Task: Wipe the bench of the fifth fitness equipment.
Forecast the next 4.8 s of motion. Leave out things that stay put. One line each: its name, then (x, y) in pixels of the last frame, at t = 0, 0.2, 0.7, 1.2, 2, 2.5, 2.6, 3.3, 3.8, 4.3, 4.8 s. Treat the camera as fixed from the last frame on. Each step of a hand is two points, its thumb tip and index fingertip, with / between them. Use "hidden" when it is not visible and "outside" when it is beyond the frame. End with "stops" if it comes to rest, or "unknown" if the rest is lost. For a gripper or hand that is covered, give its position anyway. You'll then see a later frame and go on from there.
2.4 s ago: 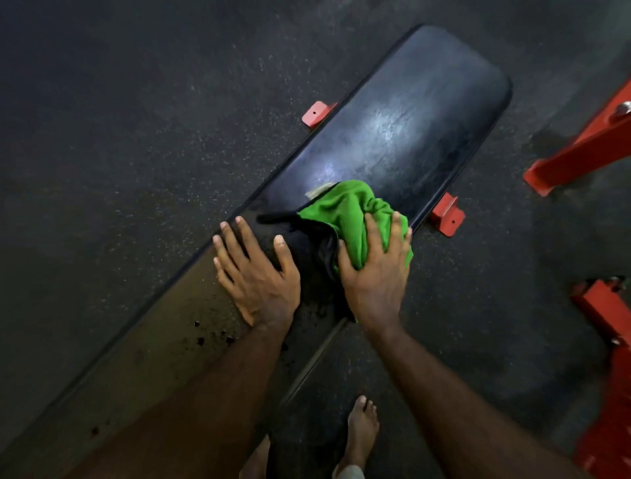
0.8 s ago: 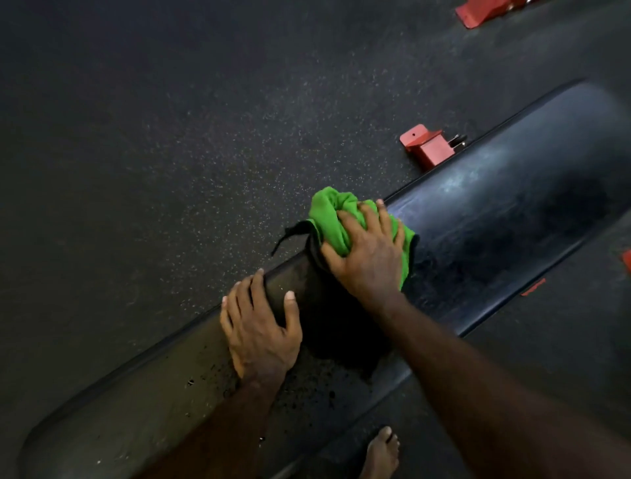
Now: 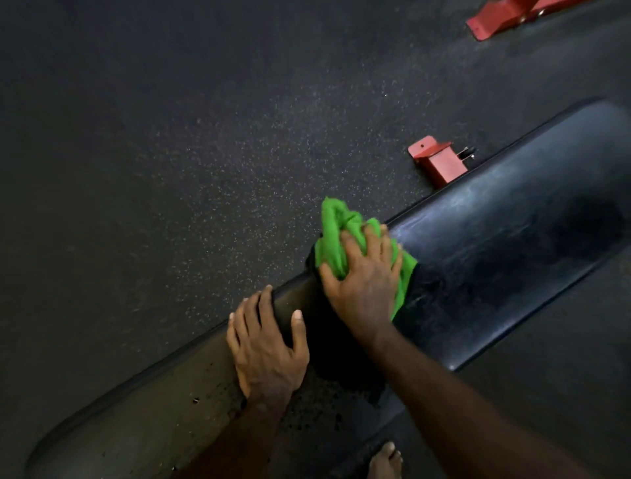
green cleaning cloth with black trim: (362, 252) (347, 262) (373, 253) (361, 292) (356, 349) (370, 361) (401, 346) (407, 361) (444, 339) (387, 360) (356, 392)
left hand: (294, 312)/(266, 293) (294, 312)/(265, 294) (293, 311)/(266, 291) (293, 314)/(265, 293) (299, 316)/(267, 293) (310, 325)/(279, 290) (315, 325)/(286, 289) (334, 348)/(319, 301) (331, 344)/(319, 301) (325, 342)/(312, 301) (214, 368)/(189, 341)
right hand: (321, 268)/(340, 237) (334, 289)/(333, 248) (341, 270)/(358, 238) (325, 316)/(342, 274) (319, 367)/(341, 324) (341, 388)/(367, 343) (370, 373)/(414, 349) (382, 378)/(430, 353) (418, 361)/(464, 344) (353, 394)/(384, 350) (310, 400)/(316, 350)

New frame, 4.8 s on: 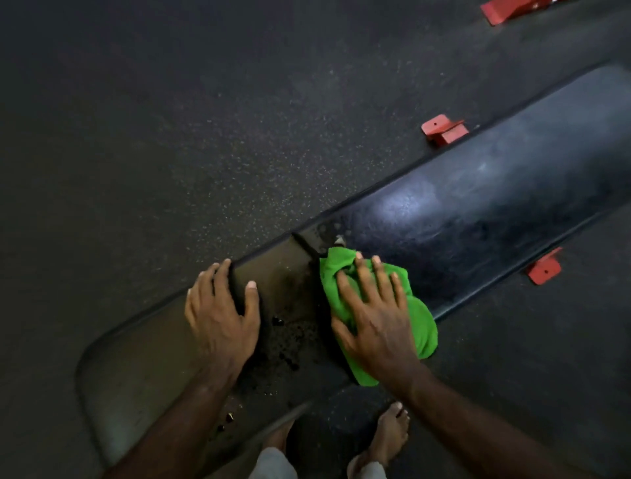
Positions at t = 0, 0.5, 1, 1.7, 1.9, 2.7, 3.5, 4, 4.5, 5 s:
green cleaning cloth with black trim: (378, 310) (310, 296) (319, 262) (313, 269) (325, 246) (307, 271) (302, 282) (314, 284) (335, 298) (310, 343)
right hand: (335, 317)/(341, 275) (261, 293)/(262, 255) (275, 247)/(285, 228) (271, 264)/(275, 240) (289, 232)/(305, 221) (272, 261)/(282, 234) (260, 277)/(268, 247) (279, 273)/(280, 249) (307, 278)/(321, 255) (277, 328)/(285, 293)

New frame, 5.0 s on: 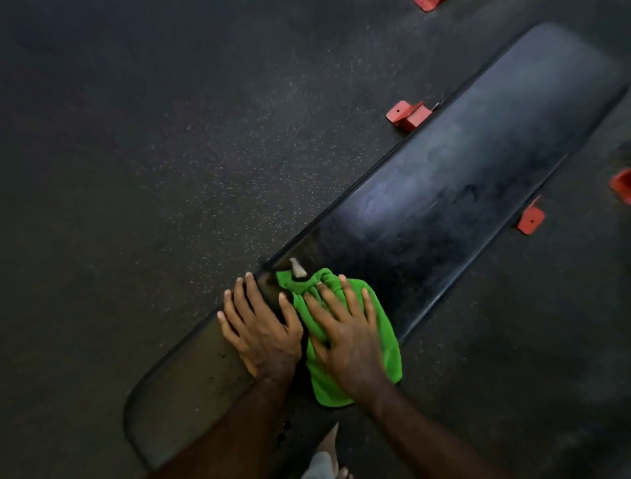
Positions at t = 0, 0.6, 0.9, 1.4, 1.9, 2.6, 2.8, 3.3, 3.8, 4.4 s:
green cleaning cloth with black trim: (345, 334) (367, 339) (359, 359) (383, 348) (367, 368) (295, 399) (289, 405) (265, 385) (276, 304) (252, 324)
left hand: (283, 298)/(249, 279) (329, 357)/(307, 308) (332, 360)/(312, 311) (334, 363)/(314, 311) (331, 364)/(310, 312) (211, 354)/(188, 332) (210, 352)/(190, 332) (206, 358)/(189, 337) (208, 355)/(190, 328) (209, 359)/(193, 332)
right hand: (310, 328)/(309, 293) (359, 321)/(383, 297) (347, 356)/(369, 325) (373, 332)/(406, 315) (351, 366)/(390, 355) (284, 399)/(303, 357) (268, 407)/(296, 369) (238, 387)/(241, 339) (259, 294)/(271, 260) (219, 328)/(228, 298)

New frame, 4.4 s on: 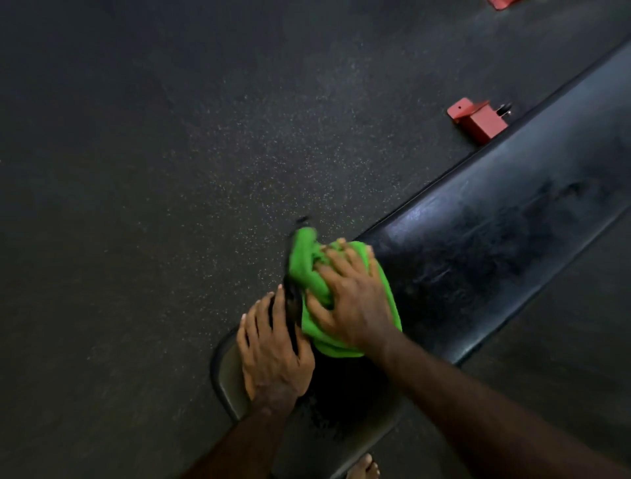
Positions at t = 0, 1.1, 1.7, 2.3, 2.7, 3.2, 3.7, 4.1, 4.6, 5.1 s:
green cleaning cloth with black trim: (343, 294) (333, 298) (287, 335) (249, 367) (241, 387) (255, 409) (296, 409) (306, 441) (316, 446) (374, 419)
left hand: (297, 323)/(278, 294) (288, 323)/(277, 292) (215, 357)/(224, 338) (198, 364)/(230, 354) (183, 363)/(224, 352) (183, 363)/(221, 358) (251, 364)/(248, 332) (270, 357)/(270, 327) (299, 364)/(298, 335) (320, 376)/(320, 346)
right hand: (311, 294)/(318, 265) (298, 294)/(313, 266) (263, 329)/(272, 291) (206, 373)/(224, 332) (203, 406)/(211, 360) (233, 417)/(230, 370) (268, 432)/(310, 385) (270, 451)/(324, 417) (273, 465)/(335, 430) (358, 406)/(429, 411)

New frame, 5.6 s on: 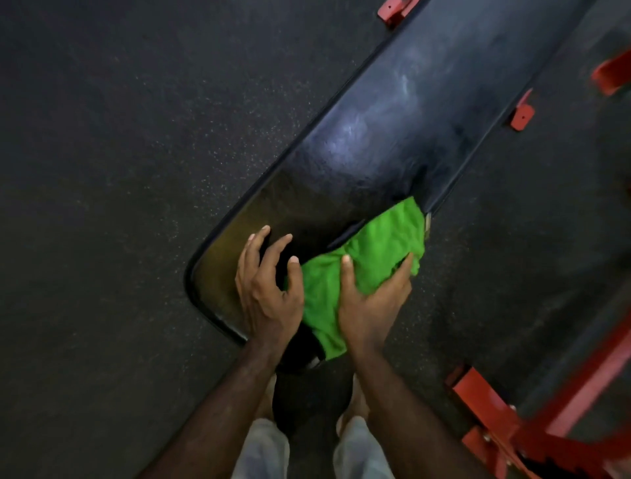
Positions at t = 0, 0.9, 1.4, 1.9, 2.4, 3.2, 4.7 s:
green cleaning cloth with black trim: (364, 271) (312, 207) (301, 203) (296, 203) (301, 206) (236, 250) (242, 313)
left hand: (294, 259)/(290, 238) (244, 262)/(194, 269) (248, 261)/(194, 271) (248, 260)/(193, 269) (229, 271)/(190, 282) (236, 328)/(245, 333) (253, 380)/(244, 365)
right hand: (346, 260)/(409, 256) (281, 224)/(287, 178) (287, 225)/(278, 176) (289, 229)/(278, 177) (288, 226)/(272, 181) (232, 283)/(207, 253) (256, 351)/(224, 331)

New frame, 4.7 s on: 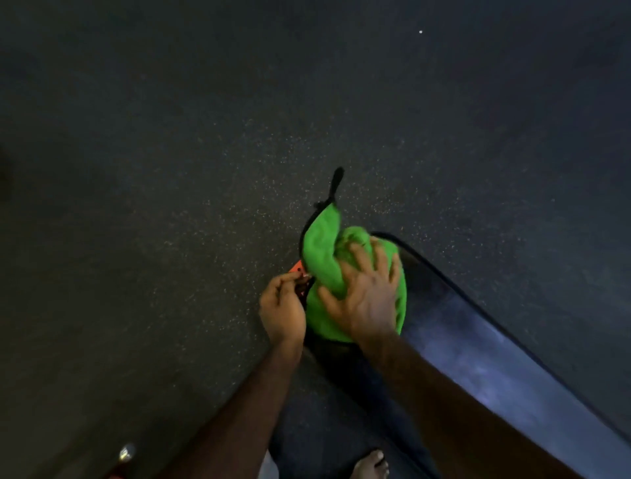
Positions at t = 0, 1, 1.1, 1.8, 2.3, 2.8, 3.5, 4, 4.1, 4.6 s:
green cleaning cloth with black trim: (351, 279) (344, 324) (368, 318) (417, 346) (410, 346) (407, 349) (429, 293) (441, 347) (486, 360) (497, 401)
left hand: (289, 285)/(304, 279) (297, 288)/(310, 291) (306, 283)/(319, 283) (365, 297)/(330, 261) (364, 307)/(348, 269) (399, 291)/(384, 263) (401, 300)/(380, 264) (397, 304)/(385, 261) (408, 301)/(390, 262) (474, 321)/(474, 295)
right hand: (319, 291)/(332, 262) (329, 340)/(355, 289) (342, 330)/(381, 294) (398, 359)/(436, 321) (375, 363)/(417, 327) (382, 370)/(405, 324) (404, 316)/(427, 284) (426, 383)/(449, 331) (472, 385)/(510, 343) (463, 396)/(503, 359)

